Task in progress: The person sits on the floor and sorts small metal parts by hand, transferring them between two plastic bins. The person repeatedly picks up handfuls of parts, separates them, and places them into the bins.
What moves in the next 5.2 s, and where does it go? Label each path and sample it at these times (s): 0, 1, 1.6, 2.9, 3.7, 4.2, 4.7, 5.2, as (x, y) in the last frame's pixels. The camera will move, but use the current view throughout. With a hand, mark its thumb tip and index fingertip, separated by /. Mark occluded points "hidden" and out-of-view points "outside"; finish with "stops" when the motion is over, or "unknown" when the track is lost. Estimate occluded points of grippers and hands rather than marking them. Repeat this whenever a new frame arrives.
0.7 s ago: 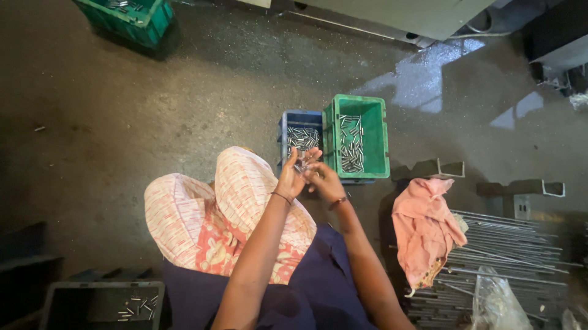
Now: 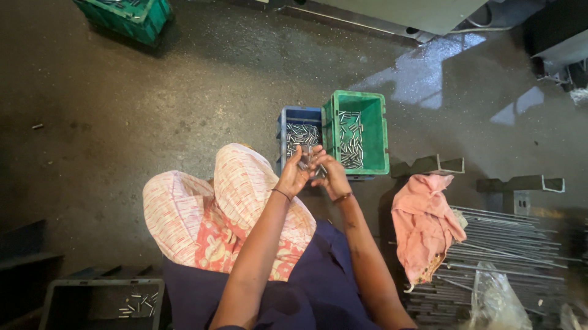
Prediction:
few small metal pins: (309, 165) (309, 167) (305, 170) (318, 184) (310, 179) (305, 170) hidden hidden
handful of short metal pins: hidden hidden hidden hidden (362, 158) (370, 152) (321, 163) (310, 166)
left hand: (297, 146)/(319, 149) (295, 146)/(309, 151) (294, 161)/(304, 163) (308, 174)/(313, 180) (300, 168)/(305, 174) (296, 156)/(301, 162) (307, 147)/(322, 145) (303, 145)/(313, 154)
right hand: (320, 161)/(316, 162) (318, 162)/(315, 158) (341, 162)/(356, 154) (333, 178)/(338, 163) (378, 146)/(371, 143) (386, 139)/(379, 138) (342, 154)/(333, 156) (329, 156)/(323, 149)

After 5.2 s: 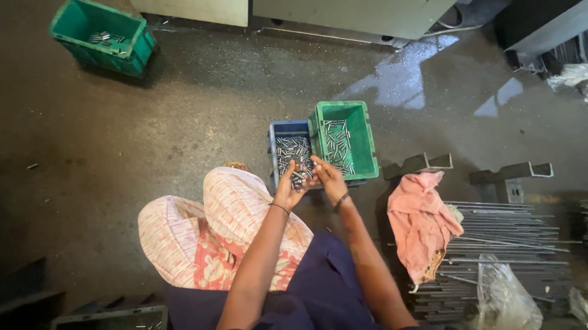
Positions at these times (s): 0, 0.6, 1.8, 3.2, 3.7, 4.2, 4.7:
right hand: (317, 166)/(312, 159) (315, 175)/(313, 171) (292, 187)/(299, 182) (308, 179)/(308, 174) (308, 176)/(309, 169) (318, 168)/(313, 165) (313, 174)/(310, 169)

